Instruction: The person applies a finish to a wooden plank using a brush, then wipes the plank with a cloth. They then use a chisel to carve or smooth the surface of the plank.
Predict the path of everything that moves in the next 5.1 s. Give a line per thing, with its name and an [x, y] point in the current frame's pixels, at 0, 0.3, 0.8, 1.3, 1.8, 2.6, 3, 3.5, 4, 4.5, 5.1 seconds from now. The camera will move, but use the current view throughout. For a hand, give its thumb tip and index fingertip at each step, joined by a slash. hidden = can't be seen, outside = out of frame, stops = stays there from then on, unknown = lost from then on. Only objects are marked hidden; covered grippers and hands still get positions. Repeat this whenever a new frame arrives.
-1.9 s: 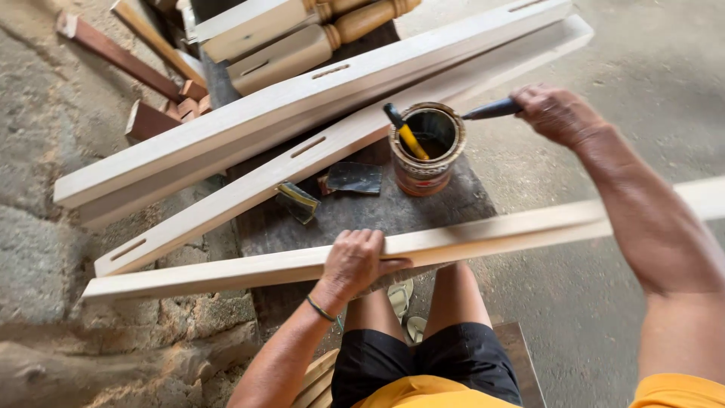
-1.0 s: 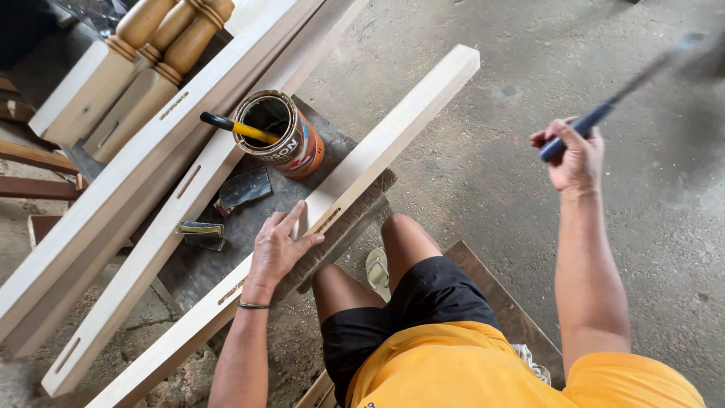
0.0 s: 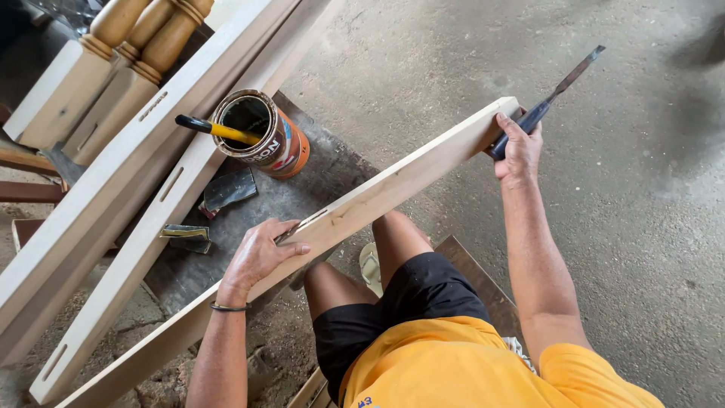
long pale wooden plank: [306, 241] [297, 235] [310, 226] [328, 214] [334, 208] [329, 211] [331, 203] [339, 195] [346, 191] stops
chisel with dark blue handle: [547, 102] [550, 86] [550, 83] [554, 81] [554, 79] [493, 142] [472, 136] [440, 129] [442, 111] stops
left hand: [310, 250]/[299, 225] [312, 256]/[285, 217] [353, 215]/[337, 180] [495, 95]/[494, 93] [481, 81]/[480, 88] [486, 100]/[481, 101] [492, 99]/[481, 97] [463, 113]/[465, 108] [455, 109]/[462, 104] [456, 106]/[463, 102] [460, 103]/[466, 100]
right hand: [496, 112]/[518, 108] [496, 100]/[520, 95] [504, 102]/[521, 94] [507, 107]/[523, 92] [514, 102]/[523, 91] [497, 148]/[485, 145] [471, 138]/[471, 130] [490, 124]/[492, 114] [504, 107]/[517, 92] stops

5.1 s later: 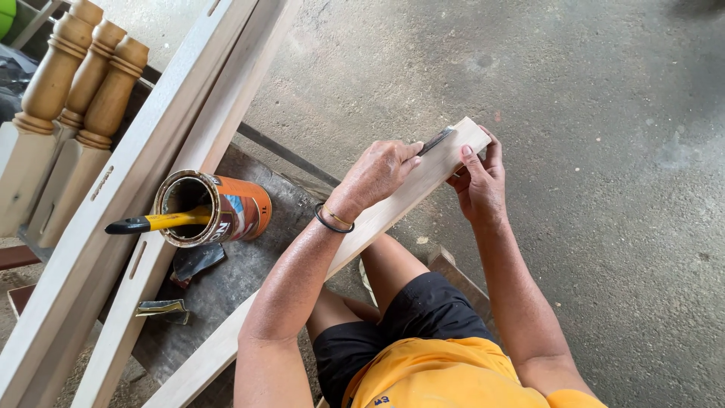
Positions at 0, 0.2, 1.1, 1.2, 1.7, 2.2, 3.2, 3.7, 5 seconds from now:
chisel with dark blue handle: [403, 164] [402, 165] [405, 163] [405, 163] [403, 159] [408, 156] [409, 156] [408, 153] [445, 105]
left hand: [416, 158]/[424, 150] [413, 161]/[423, 151] [417, 157]/[426, 144] [417, 156]/[427, 143] [416, 156]/[427, 143] [421, 153]/[432, 141] [422, 153]/[433, 143] [424, 149]/[434, 140] [458, 102]/[449, 105]

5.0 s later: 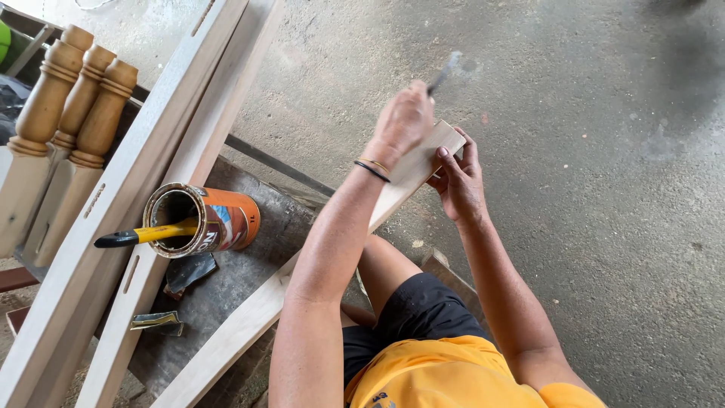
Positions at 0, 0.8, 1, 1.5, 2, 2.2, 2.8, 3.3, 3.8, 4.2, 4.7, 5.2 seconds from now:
long pale wooden plank: [300, 272] [282, 291] [283, 289] [272, 303] [277, 299] [276, 299] [263, 290] [263, 290] [271, 282] [262, 293] [263, 295] [272, 285]
chisel with dark blue handle: [419, 104] [293, 303] [299, 335] [306, 371] [300, 382] [262, 397] [260, 389] [375, 306] [421, 273] [436, 253] [438, 238] [447, 239]
left hand: [431, 101]/[424, 105] [314, 287]/[314, 274] [320, 320]/[318, 305] [322, 352]/[324, 341] [306, 357]/[311, 365] [262, 367]/[257, 368] [237, 375]/[256, 360] [329, 321]/[329, 305] [333, 257]/[298, 234] [319, 264]/[289, 238] [324, 258]/[292, 234] [364, 213]/[335, 190]
right hand: [445, 149]/[455, 132] [389, 221]/[389, 204] [366, 238]/[366, 222] [413, 210]/[399, 221] [369, 248]/[369, 253] [364, 249]/[366, 256] [328, 264]/[332, 278] [373, 333]/[371, 326] [412, 293]/[416, 277] [435, 269]/[429, 252] [439, 251]/[436, 236] [447, 252]/[445, 238]

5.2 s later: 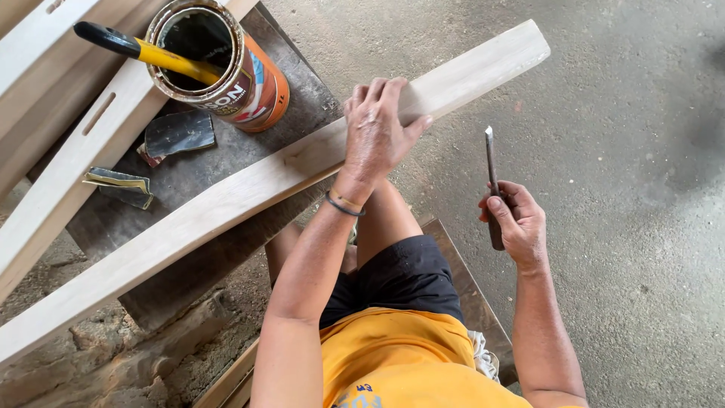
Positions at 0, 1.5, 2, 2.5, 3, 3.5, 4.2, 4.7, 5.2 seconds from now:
chisel with dark blue handle: [494, 188] [499, 132] [495, 125] [492, 121] [488, 122] [487, 121] [465, 127] [447, 134] [456, 130]
left hand: [425, 125]/[404, 82] [456, 125]/[459, 124] [446, 123]/[449, 122] [443, 124]/[447, 122] [434, 126]/[439, 127] [436, 125]/[441, 124] [412, 137]/[419, 135] [394, 147]/[400, 146] [404, 141]/[412, 137]
right hand: [490, 201]/[491, 187] [506, 143]/[513, 132] [503, 134]/[517, 120] [503, 131]/[517, 116] [497, 132]/[512, 114] [499, 129]/[517, 111] [477, 136]/[493, 114] [460, 140]/[477, 120] [472, 137]/[489, 116]

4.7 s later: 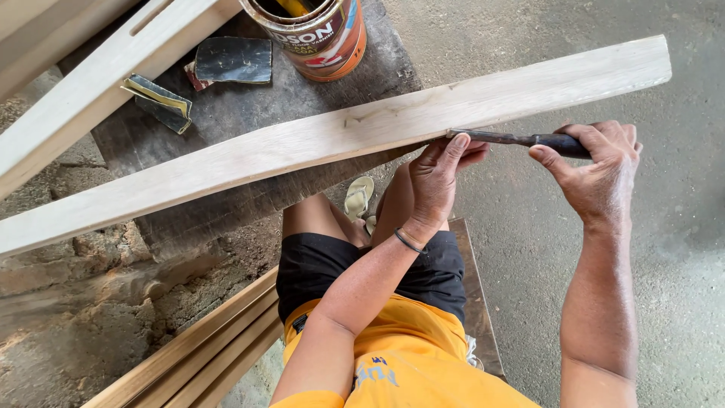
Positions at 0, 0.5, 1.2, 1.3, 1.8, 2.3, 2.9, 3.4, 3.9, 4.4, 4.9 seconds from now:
chisel with dark blue handle: [523, 141] [534, 139] [495, 143] [483, 143] [500, 143] [504, 144] [512, 143] [487, 144] [487, 145] [461, 148] [427, 154]
left hand: [464, 140]/[470, 141] [477, 136]/[486, 135] [434, 145]/[441, 148] [424, 147]/[433, 152] [439, 144]/[449, 144] [443, 143]/[452, 143] [450, 141]/[460, 142] [428, 145]/[439, 147] [428, 147]/[437, 147] [404, 152]/[414, 154] [369, 158]/[381, 162]
right hand: [532, 151]/[558, 134] [545, 150]/[572, 133] [504, 155]/[532, 137] [495, 154]/[522, 138] [514, 156]/[539, 137] [517, 155]/[542, 137] [524, 154]/[551, 138] [505, 155]/[529, 138] [504, 155]/[529, 136] [474, 159]/[502, 138] [441, 164]/[466, 147]

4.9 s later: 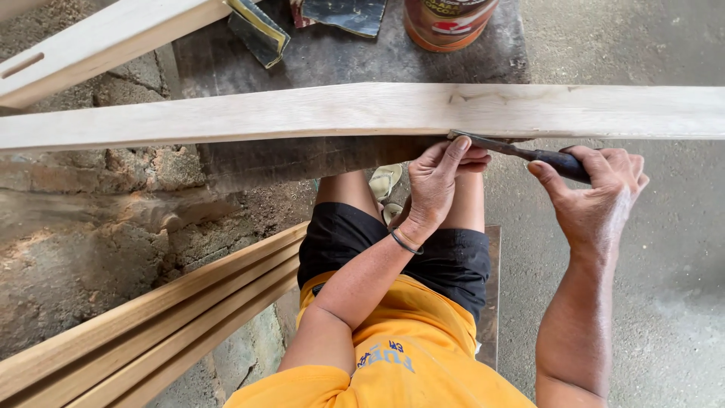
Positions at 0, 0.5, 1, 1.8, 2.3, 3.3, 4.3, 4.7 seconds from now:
chisel with dark blue handle: [523, 153] [546, 159] [538, 158] [509, 152] [501, 152] [483, 154] [461, 149] [517, 166]
left hand: [464, 142]/[472, 149] [486, 139]/[494, 149] [476, 138]/[484, 148] [447, 138]/[455, 148] [439, 138]/[448, 147] [425, 137]/[435, 146] [399, 136]/[410, 145] [412, 175]/[405, 150]
right hand: [531, 167]/[563, 156] [557, 172]/[585, 163] [553, 168]/[578, 162] [526, 165]/[553, 157] [518, 164]/[546, 157] [500, 165]/[525, 155] [475, 161]/[502, 153] [524, 178]/[542, 177]

